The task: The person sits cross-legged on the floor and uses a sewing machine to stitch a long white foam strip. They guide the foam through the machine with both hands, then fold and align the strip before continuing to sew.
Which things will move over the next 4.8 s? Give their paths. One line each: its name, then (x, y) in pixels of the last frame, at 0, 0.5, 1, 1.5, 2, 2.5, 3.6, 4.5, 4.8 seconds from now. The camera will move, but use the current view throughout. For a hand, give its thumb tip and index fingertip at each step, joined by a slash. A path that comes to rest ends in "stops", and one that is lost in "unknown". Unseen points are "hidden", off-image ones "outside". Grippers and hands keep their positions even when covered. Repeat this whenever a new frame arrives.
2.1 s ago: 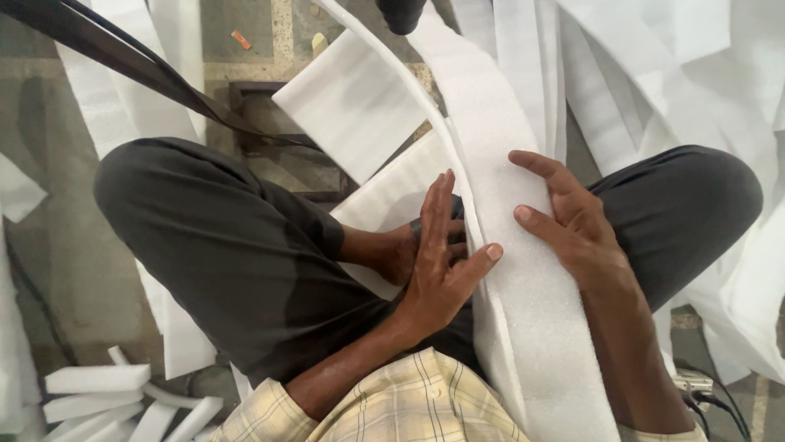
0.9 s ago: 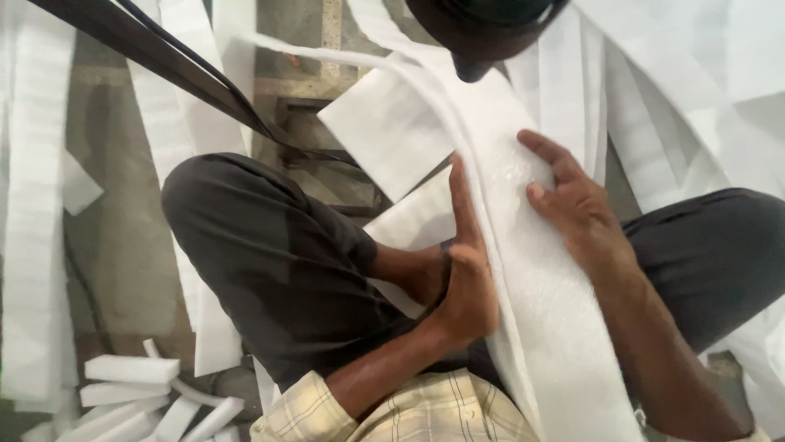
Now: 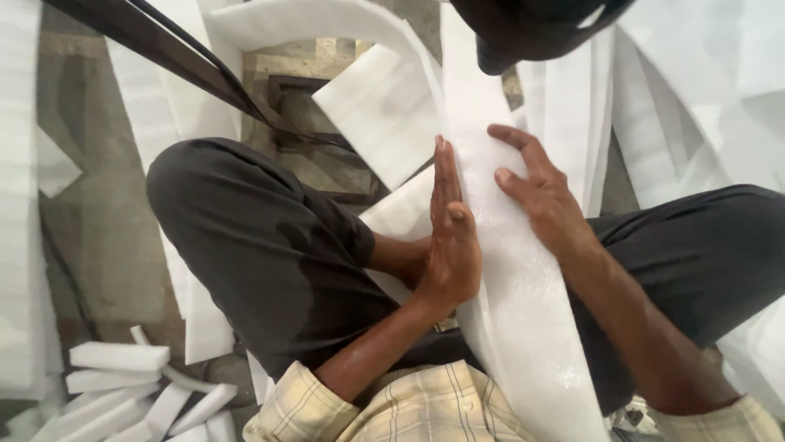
long white two-layer foam strip: (503, 227) (511, 244) (499, 221) (518, 234) (631, 257) (566, 255) (543, 259) (546, 295) (547, 299)
left hand: (454, 210)/(441, 146) (471, 226)/(454, 162) (463, 204)/(435, 169) (458, 101)/(439, 85) (601, 231)/(558, 178) (535, 187)/(502, 156) (489, 235)/(465, 193) (494, 202)/(468, 117) (504, 239)/(478, 157)
right hand: (500, 176)/(493, 133) (513, 191)/(508, 148) (514, 268)/(526, 199) (556, 362)/(556, 301) (670, 284)/(636, 263) (567, 264)/(585, 198) (553, 228)/(578, 163) (535, 181)/(554, 123) (545, 175)/(561, 141)

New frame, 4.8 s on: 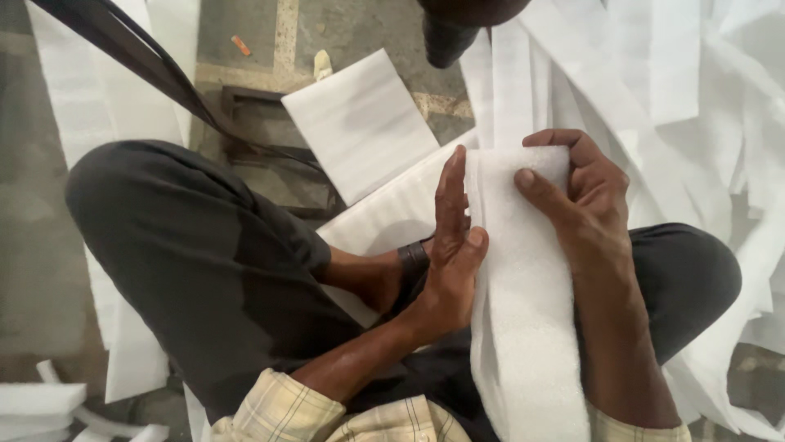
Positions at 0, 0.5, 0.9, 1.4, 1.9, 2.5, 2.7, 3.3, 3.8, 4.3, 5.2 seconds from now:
long white two-layer foam strip: (524, 289) (524, 292) (523, 294) (510, 289) (503, 282) (510, 224) (516, 236) (533, 292) (503, 276) (520, 241) (593, 246)
left hand: (485, 231)/(458, 157) (482, 229)/(456, 163) (494, 238)/(462, 162) (472, 240)/(441, 164) (433, 247)/(427, 164) (431, 139)/(420, 49) (442, 173)/(437, 92) (489, 226)/(471, 159) (463, 182)/(439, 141) (450, 147)/(435, 117) (525, 240)/(508, 166)
right hand: (519, 174)/(530, 146) (514, 174)/(517, 167) (515, 165)/(516, 170) (493, 164)/(491, 177) (477, 162)/(473, 176) (491, 49)/(501, 53) (483, 94)/(494, 92) (522, 170)/(528, 163) (512, 262)/(550, 170) (574, 421)/(568, 383) (585, 144)/(562, 156)

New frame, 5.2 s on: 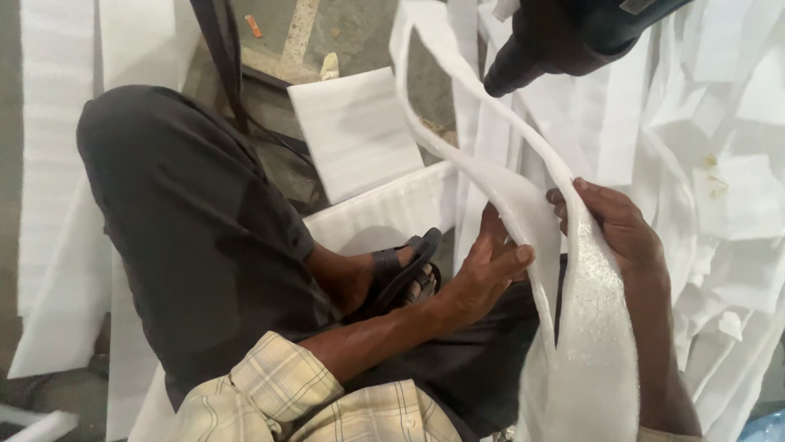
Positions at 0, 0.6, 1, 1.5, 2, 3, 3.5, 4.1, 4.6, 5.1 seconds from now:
long white two-layer foam strip: (577, 264) (551, 245) (515, 257) (489, 267) (497, 290) (491, 290) (479, 276) (501, 253) (502, 226) (489, 274)
left hand: (530, 251)/(509, 190) (524, 265)/(525, 233) (493, 226)/(443, 206) (469, 207)/(428, 164) (484, 277)/(449, 227) (461, 254)/(442, 212) (450, 254)/(431, 210) (439, 201)/(447, 135) (442, 82)/(441, 14) (476, 188)/(448, 150)
right hand: (579, 182)/(556, 189) (547, 156)/(529, 149) (562, 162)/(570, 122) (508, 302)/(506, 260) (500, 257)/(504, 221) (493, 263)/(496, 217) (482, 254)/(490, 205) (491, 202)/(503, 148) (505, 76)/(504, 38) (486, 205)/(502, 155)

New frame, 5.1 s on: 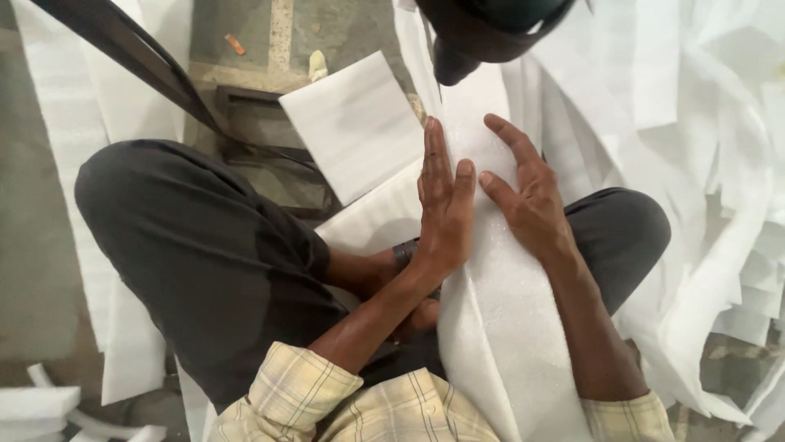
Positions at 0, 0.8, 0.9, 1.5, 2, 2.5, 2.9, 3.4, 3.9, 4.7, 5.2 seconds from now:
long white two-layer foam strip: (493, 252) (576, 265) (578, 269) (546, 253) (535, 250) (515, 247) (492, 219) (497, 188) (524, 232) (532, 236) (567, 224)
left hand: (460, 164)/(433, 125) (516, 226)/(510, 190) (528, 213)/(502, 175) (524, 257)/(486, 188) (522, 267)/(482, 194) (501, 259)/(454, 194) (416, 226)/(426, 145) (377, 74)/outside (518, 172)/(470, 121) (508, 280)/(479, 205) (527, 237)/(501, 153)
right hand: (481, 178)/(492, 119) (588, 286)/(587, 219) (601, 314)/(592, 243) (550, 252)/(550, 201) (547, 247)/(548, 190) (514, 237)/(517, 183) (491, 178)/(493, 128) (490, 43)/(488, 43) (531, 152)/(531, 114) (541, 172)/(551, 120) (585, 402)/(597, 361)

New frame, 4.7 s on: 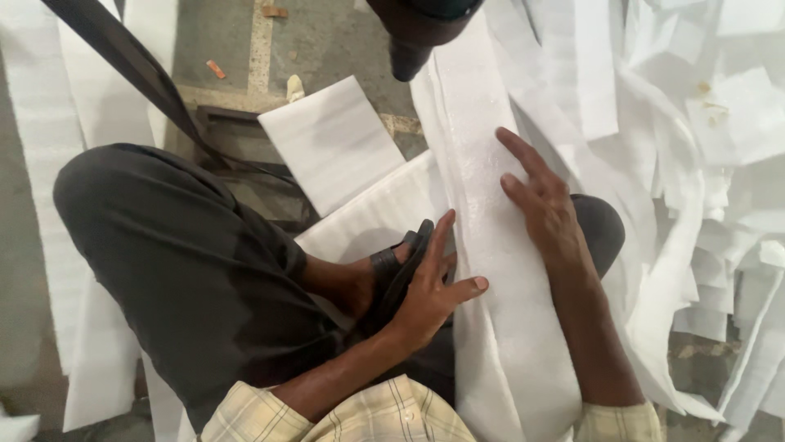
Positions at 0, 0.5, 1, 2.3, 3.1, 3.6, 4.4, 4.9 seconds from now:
long white two-layer foam strip: (500, 239) (533, 231) (486, 235) (512, 236) (501, 245) (474, 232) (465, 188) (498, 221)
left hand: (482, 281)/(451, 215) (495, 239)/(468, 167) (425, 170)/(415, 131) (497, 248)/(465, 186) (481, 237)/(447, 185) (423, 235)/(417, 186) (365, 107)/(357, 45) (491, 216)/(444, 161)
right hand: (503, 180)/(509, 135) (566, 406)/(575, 365) (528, 349)/(537, 301) (519, 248)/(554, 169) (499, 223)/(497, 180) (473, 222)/(472, 179) (429, 90)/(437, 59) (522, 188)/(508, 165)

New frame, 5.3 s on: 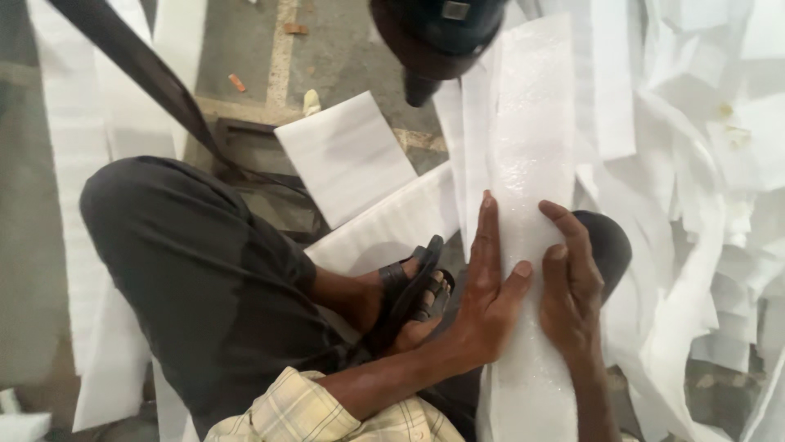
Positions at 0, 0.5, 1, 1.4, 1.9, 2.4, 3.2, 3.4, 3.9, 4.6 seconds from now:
long white two-layer foam strip: (530, 233) (550, 288) (534, 309) (528, 318) (508, 320) (492, 316) (498, 227) (499, 217) (485, 268) (499, 286)
left hand: (524, 268)/(484, 200) (523, 325)/(495, 260) (506, 294)/(478, 235) (497, 304)/(473, 240) (481, 304)/(455, 241) (441, 282)/(425, 218) (344, 111)/(365, 29) (353, 77)/outside (463, 208)/(433, 160) (467, 262)/(460, 184)
right hand: (559, 245)/(548, 212) (577, 332)/(557, 298) (549, 332)/(540, 289) (527, 264)/(522, 236) (515, 267)/(510, 237) (490, 259)/(486, 217) (469, 62)/(462, 48) (458, 39)/(457, 38) (481, 193)/(480, 156) (521, 235)/(524, 193)

